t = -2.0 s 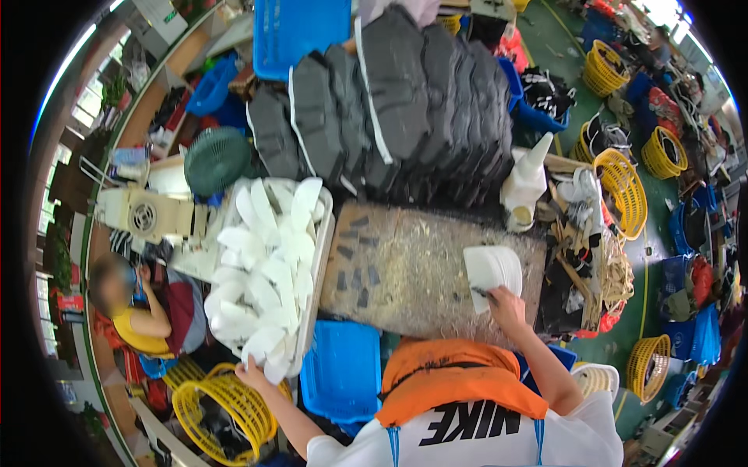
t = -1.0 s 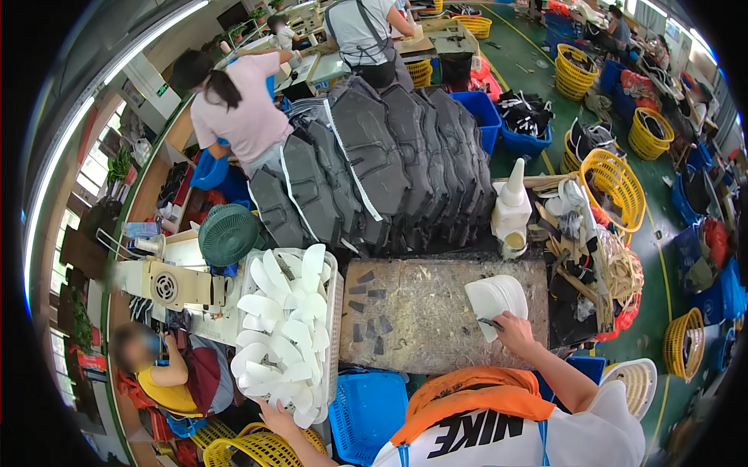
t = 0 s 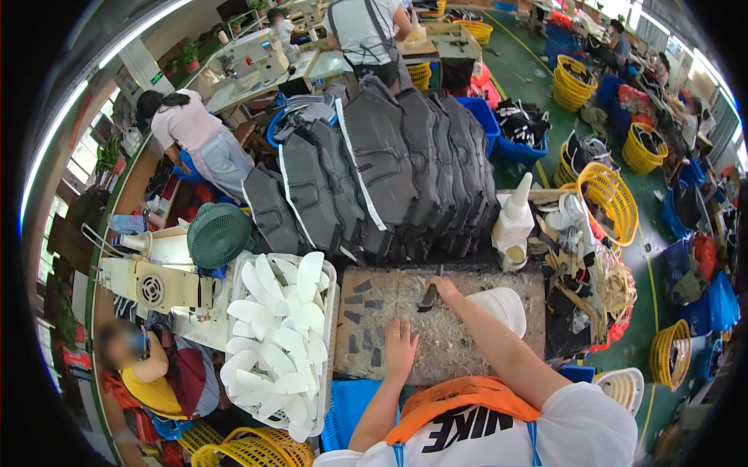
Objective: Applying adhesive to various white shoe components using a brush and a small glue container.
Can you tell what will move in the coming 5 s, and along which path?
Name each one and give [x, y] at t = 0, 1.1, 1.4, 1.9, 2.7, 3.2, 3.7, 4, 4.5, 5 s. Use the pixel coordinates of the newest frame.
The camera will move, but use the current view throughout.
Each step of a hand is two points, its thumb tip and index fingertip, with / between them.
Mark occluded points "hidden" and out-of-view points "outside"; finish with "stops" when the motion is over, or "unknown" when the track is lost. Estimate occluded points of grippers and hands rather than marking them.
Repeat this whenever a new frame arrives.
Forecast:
dark glue brush: [429, 295] [430, 298] [430, 301] [527, 251] [499, 349] [484, 279] [488, 290] [488, 343] [501, 327] [501, 326]
white curved shoe piece: [480, 304] [480, 304] [480, 304] [480, 304] [488, 320] [493, 324] [482, 320] [480, 316] [348, 354] [238, 365]
left hand: [420, 339]/[408, 324] [401, 351]/[397, 340] [393, 360]/[392, 369] [387, 358]/[383, 367] [473, 312]/[474, 298] [475, 315]/[475, 305] [478, 349]/[480, 345] [474, 348]/[473, 346] [344, 344]/[341, 343] [238, 369]/[237, 368]
right hand: [430, 280]/[424, 290] [428, 284]/[425, 294] [426, 288]/[423, 297] [525, 253]/[526, 249] [501, 341]/[495, 340] [489, 283]/[485, 276] [493, 296]/[486, 290] [498, 339]/[492, 335] [512, 334]/[503, 325] [512, 331]/[504, 323]

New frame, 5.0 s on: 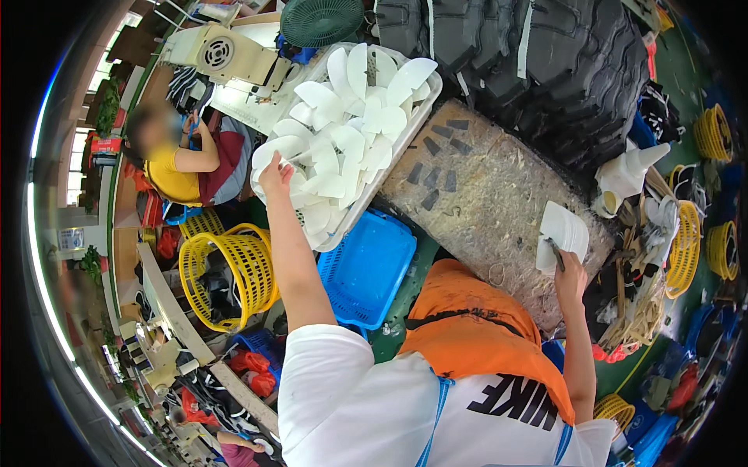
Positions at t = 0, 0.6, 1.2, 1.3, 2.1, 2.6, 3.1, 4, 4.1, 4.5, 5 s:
dark glue brush: [556, 252] [552, 254] [613, 204] [613, 205] [567, 212] [561, 253] [563, 252] [609, 201] [611, 200] [615, 210] [557, 217]
white curved shoe piece: [550, 235] [553, 233] [547, 237] [547, 237] [547, 234] [533, 193] hidden hidden hidden hidden hidden
left hand: [278, 154]/[278, 153] [540, 215]/[550, 194] [539, 218]/[547, 203] [539, 218]/[548, 203] [522, 256]/[526, 257] [493, 205]/[493, 199] [242, 188]/[238, 194] [536, 224]/[545, 202] [534, 225]/[545, 203] [544, 216]/[548, 204] [521, 257]/[524, 255]
right hand: [561, 264]/[561, 251] [552, 270]/[550, 262] [615, 208]/[616, 205] [615, 209]/[616, 206] [564, 226]/[564, 222] [566, 258]/[567, 256] [567, 254]/[570, 253] [610, 207]/[611, 202] [612, 207]/[613, 203] [617, 218]/[619, 211] [554, 233]/[554, 232]

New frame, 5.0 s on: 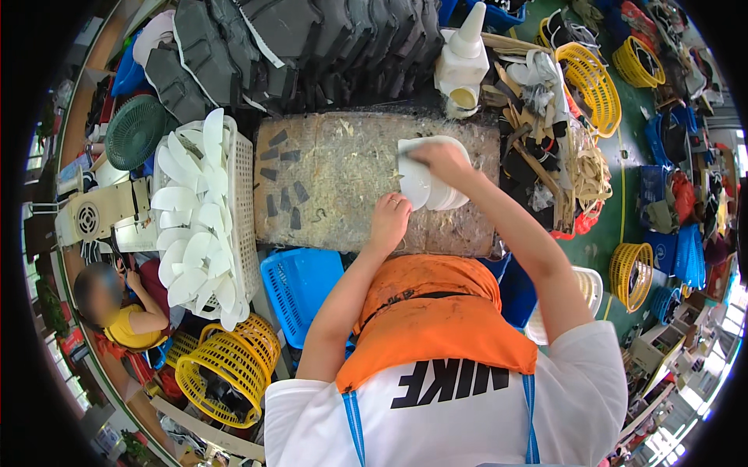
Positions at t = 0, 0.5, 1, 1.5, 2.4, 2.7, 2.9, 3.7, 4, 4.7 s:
dark glue brush: [411, 153] [446, 173] [446, 173] [444, 173] [472, 106] [412, 149] [442, 175] [426, 155] [429, 186] [438, 142]
white curved shoe piece: [414, 177] [254, 151] [161, 202] hidden hidden hidden hidden hidden hidden hidden
left hand: [408, 210]/[407, 207] [241, 186]/[239, 186] [181, 198]/[177, 195] [199, 102]/[199, 99] [407, 190]/[410, 183] [419, 221]/[417, 216] [415, 213]/[413, 207] [219, 176]/[203, 164] [404, 156]/[403, 129] [412, 207]/[414, 203]
right hand: [418, 170]/[419, 167] [450, 171]/[452, 168] [452, 173]/[453, 169] [447, 168]/[457, 169] [469, 116]/[470, 114] [420, 170]/[418, 167] [442, 185]/[444, 185] [432, 156]/[437, 155] [445, 186]/[437, 183] [446, 140]/[450, 140]

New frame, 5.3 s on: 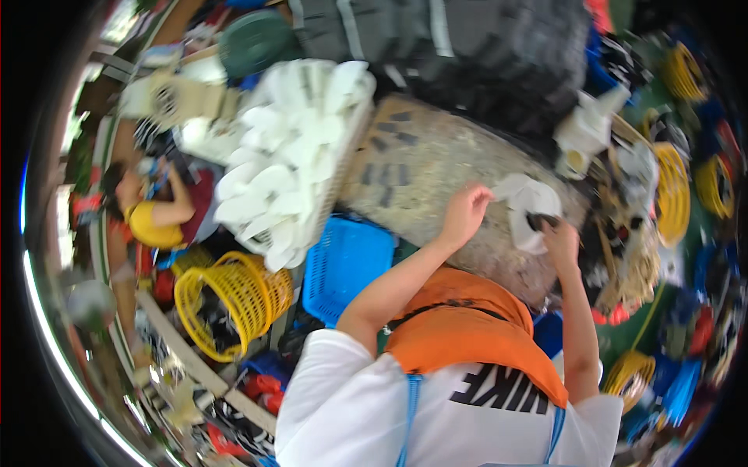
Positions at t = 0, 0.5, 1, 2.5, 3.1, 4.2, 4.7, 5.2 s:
dark glue brush: [540, 222] [538, 219] [518, 236] [580, 177] [530, 239] [534, 213] [519, 239] [571, 189]
white curved shoe piece: [522, 222] [522, 222] [523, 207] [520, 205] [519, 202] hidden hidden hidden
left hand: [480, 203]/[479, 197] [277, 180]/[276, 174] [506, 195]/[510, 172] [496, 236]/[501, 234] [498, 230]/[500, 227] [235, 126]/[224, 135] [504, 184]/[514, 165] [500, 232]/[506, 228]
right hand: [544, 222]/[548, 223] [542, 221]/[547, 219] [533, 240]/[524, 234] [573, 181]/[577, 180] [533, 237]/[540, 247] [535, 209]/[541, 213] [533, 233]/[529, 228] [569, 192]/[566, 193]

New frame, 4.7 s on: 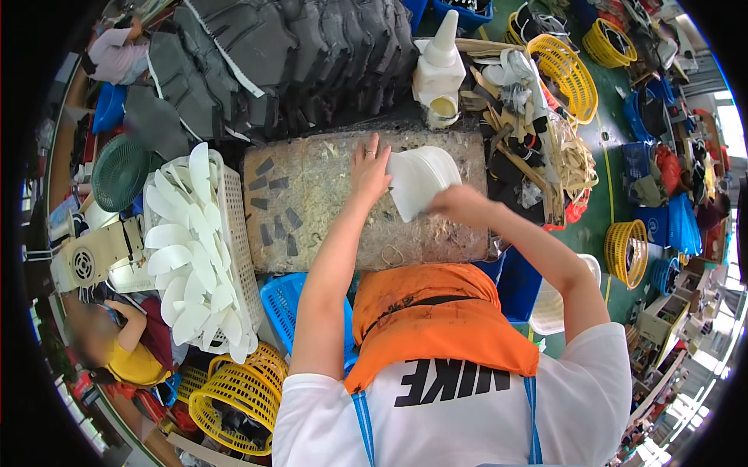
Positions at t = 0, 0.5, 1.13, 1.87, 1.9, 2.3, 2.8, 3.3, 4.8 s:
dark glue brush: [428, 211] [453, 136] [439, 194] [418, 163] [410, 158] [442, 160] [423, 181] [439, 194] [431, 141]
white curved shoe piece: [404, 187] [407, 183] [369, 172] hidden hidden hidden hidden hidden hidden
white curved shoe piece: hidden hidden [415, 186] [415, 186] [415, 186] [419, 185] [403, 186] [370, 181] hidden
left hand: [387, 170]/[386, 148] [403, 218]/[406, 211] [349, 203]/[346, 199] [197, 153]/[179, 149] [232, 142]/[220, 133] [394, 175]/[392, 155] [405, 224]/[407, 218] [351, 212]/[348, 204] [397, 177]/[388, 155]
right hand: [438, 199]/[432, 195] [452, 141]/[451, 143] [444, 195]/[448, 192] [428, 171]/[430, 168] [421, 166]/[418, 162] [450, 160]/[446, 157] [428, 172]/[426, 169] [443, 193]/[448, 191] [435, 143]/[436, 142]

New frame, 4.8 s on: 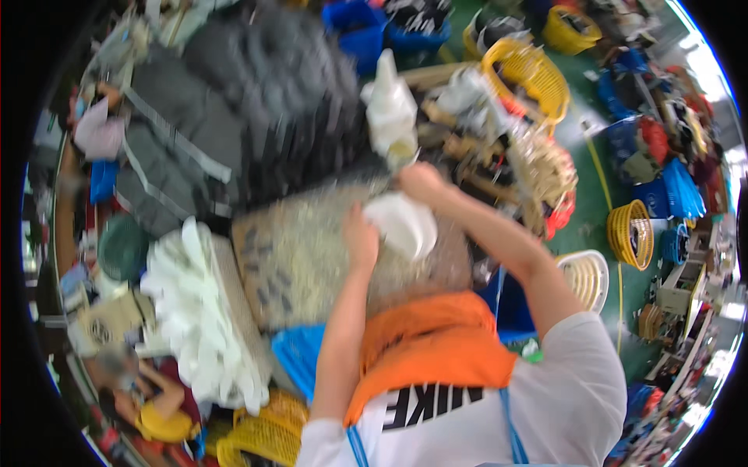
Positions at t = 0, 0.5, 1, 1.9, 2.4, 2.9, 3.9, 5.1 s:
dark glue brush: [397, 183] [414, 177] [401, 216] [417, 227] [413, 252] [406, 149] [376, 205] [368, 196]
white curved shoe piece: [393, 225] [376, 227] [380, 230] hidden hidden hidden hidden hidden
white curved shoe piece: hidden hidden hidden [394, 226] [394, 225] [393, 231] [379, 232] hidden
left hand: [372, 224]/[359, 205] [383, 261]/[385, 257] [389, 262]/[384, 258] [198, 295]/[199, 301] [379, 226]/[364, 203] [366, 227]/[359, 212] [393, 272]/[392, 270] [200, 295]/[204, 305]
right hand: [401, 184]/[402, 183] [416, 183]/[415, 184] [410, 232]/[413, 229] [418, 225]/[425, 219] [424, 242]/[415, 240] [413, 155]/[410, 146] [387, 216]/[384, 210] [381, 197]/[375, 195]

